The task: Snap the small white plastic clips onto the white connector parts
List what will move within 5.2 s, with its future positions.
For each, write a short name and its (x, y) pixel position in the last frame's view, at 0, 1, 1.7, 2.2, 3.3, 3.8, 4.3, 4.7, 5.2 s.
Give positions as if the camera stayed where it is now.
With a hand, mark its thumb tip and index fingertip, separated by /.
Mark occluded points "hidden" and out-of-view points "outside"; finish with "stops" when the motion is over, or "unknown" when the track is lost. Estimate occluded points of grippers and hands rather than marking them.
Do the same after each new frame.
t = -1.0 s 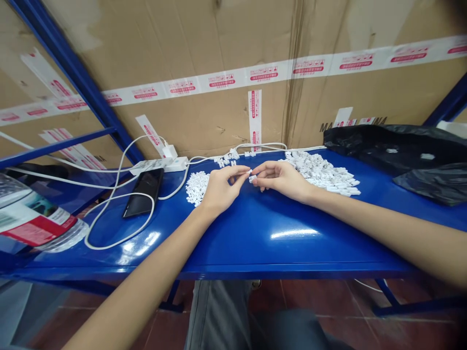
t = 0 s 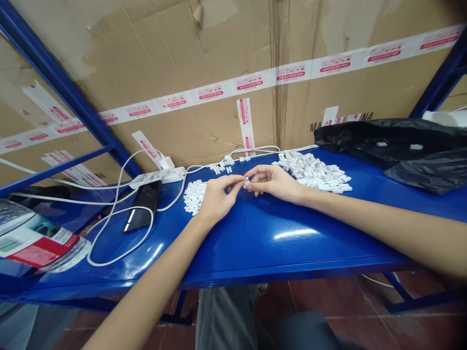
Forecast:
left hand: (244, 183)/(249, 180) (244, 185)/(249, 182) (245, 187)/(249, 184) (241, 189)/(247, 183) (232, 184)/(238, 174) (224, 188)/(224, 191) (227, 191)/(225, 193) (236, 187)/(236, 188) (243, 189)/(239, 193)
right hand: (245, 189)/(244, 180) (246, 186)/(244, 181) (244, 185)/(245, 182) (243, 183)/(244, 184) (243, 190)/(248, 187) (248, 189)/(246, 187) (247, 191)/(246, 189) (246, 192)/(247, 191) (244, 195)/(245, 194)

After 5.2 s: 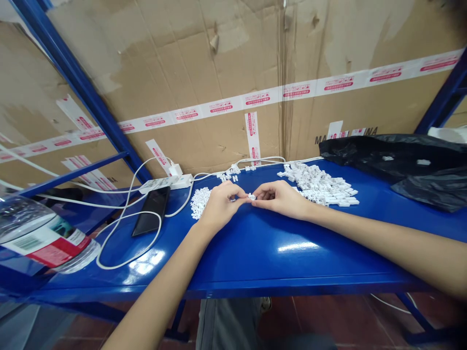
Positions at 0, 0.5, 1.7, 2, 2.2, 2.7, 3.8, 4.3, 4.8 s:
white plastic connector: (252, 197) (252, 200) (252, 198) (252, 198) (251, 195) (253, 196) (245, 180) stops
white plastic connector: hidden hidden hidden hidden hidden hidden hidden (275, 180) (254, 200)
left hand: (250, 199)/(246, 202) (251, 205)/(245, 208) (253, 201)/(252, 205) (252, 202)/(251, 205) (250, 200)/(249, 203) (226, 183)/(228, 186) (237, 196)/(239, 200) (242, 200)/(243, 199) (245, 200)/(246, 195)
right hand: (251, 204)/(251, 203) (251, 205)/(251, 205) (252, 201)/(249, 201) (252, 201)/(249, 201) (251, 198)/(250, 200) (254, 202)/(256, 202) (285, 176)/(286, 178) (276, 181)/(273, 184) (254, 202)/(248, 202)

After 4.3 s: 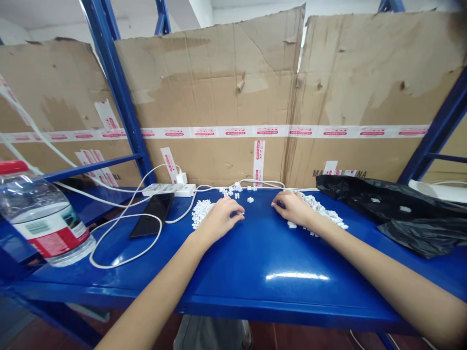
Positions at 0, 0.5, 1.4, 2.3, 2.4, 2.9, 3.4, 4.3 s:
white plastic connector: (274, 203) (255, 219) (251, 213) stops
left hand: (243, 217)/(244, 216) (246, 218)/(247, 213) (254, 222)/(248, 217) (254, 222)/(247, 218) (255, 222)/(247, 219) (254, 219)/(254, 216) (256, 223)/(251, 218) (254, 216)/(248, 217)
right hand: (276, 205)/(272, 207) (255, 221)/(249, 220) (252, 221)/(256, 218) (253, 220)/(256, 219) (253, 221)/(255, 220) (254, 220)/(256, 219) (258, 222)/(255, 225) (252, 221)/(252, 216)

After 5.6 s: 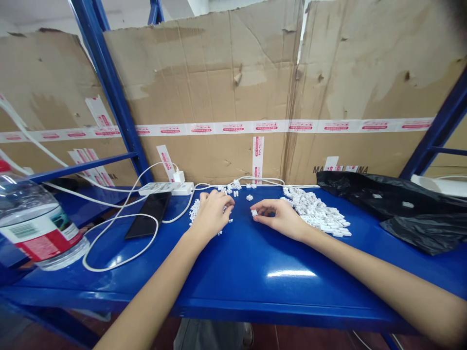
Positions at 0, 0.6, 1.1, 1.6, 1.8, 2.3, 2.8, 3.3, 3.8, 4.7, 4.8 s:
small white plastic clip: hidden hidden (240, 206) (247, 208) (247, 208) (248, 208) (249, 209) (251, 208) hidden hidden hidden
left hand: (231, 206)/(233, 209) (233, 210)/(232, 216) (241, 204)/(242, 210) (250, 205)/(249, 210) (250, 206)/(249, 210) (251, 205)/(249, 211) (251, 207)/(249, 212) (254, 207)/(255, 207) (255, 209)/(254, 210) (232, 216)/(231, 217) (232, 219)/(231, 219)

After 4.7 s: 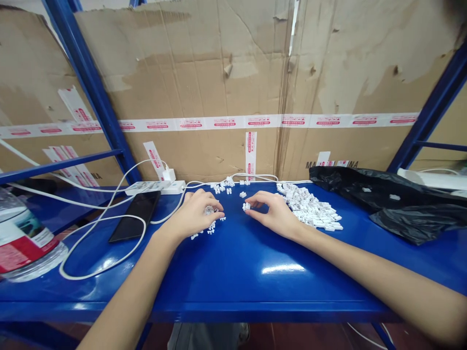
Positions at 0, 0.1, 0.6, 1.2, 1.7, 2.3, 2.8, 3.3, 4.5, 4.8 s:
white plastic connector: (247, 206) (246, 206) (249, 211) (238, 194) stops
white plastic connector: hidden hidden hidden hidden (269, 198) (252, 209) (241, 214) (241, 218) stops
left hand: (225, 214)/(223, 215) (225, 217)/(224, 218) (225, 214)/(222, 218) (223, 213)/(224, 219) (226, 210)/(228, 215) (231, 209)/(236, 210) (238, 210)/(241, 210) (238, 214)/(244, 216) (224, 222)/(242, 216) (225, 223)/(243, 214)
right hand: (247, 211)/(245, 206) (247, 210)/(245, 206) (250, 209)/(253, 208) (273, 198)/(271, 199) (269, 198)/(269, 199) (254, 211)/(253, 211) (243, 219)/(246, 217) stops

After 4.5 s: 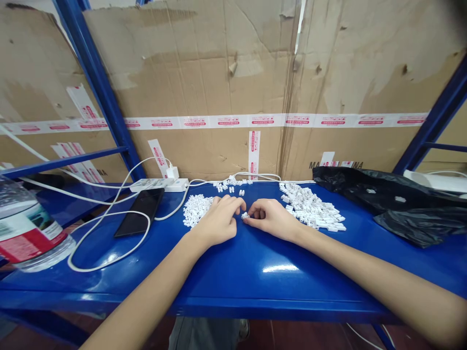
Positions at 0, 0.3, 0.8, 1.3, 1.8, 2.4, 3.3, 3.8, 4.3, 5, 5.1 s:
white plastic connector: (244, 216) (245, 216) (246, 214) (248, 211) (231, 193) stops
left hand: (227, 220)/(244, 215) (228, 221)/(246, 213) (226, 221)/(245, 214) (225, 214)/(241, 202) (216, 204)/(229, 193) (220, 207)/(227, 202) (229, 202)/(232, 205) (242, 216)/(243, 217) (244, 220)/(241, 222) stops
right hand: (246, 220)/(249, 220) (246, 220)/(249, 219) (247, 220)/(249, 220) (248, 217)/(254, 216) (251, 215)/(246, 197) (279, 200)/(278, 206) (246, 217)/(244, 216) (244, 221)/(244, 219) (242, 225)/(245, 220) stops

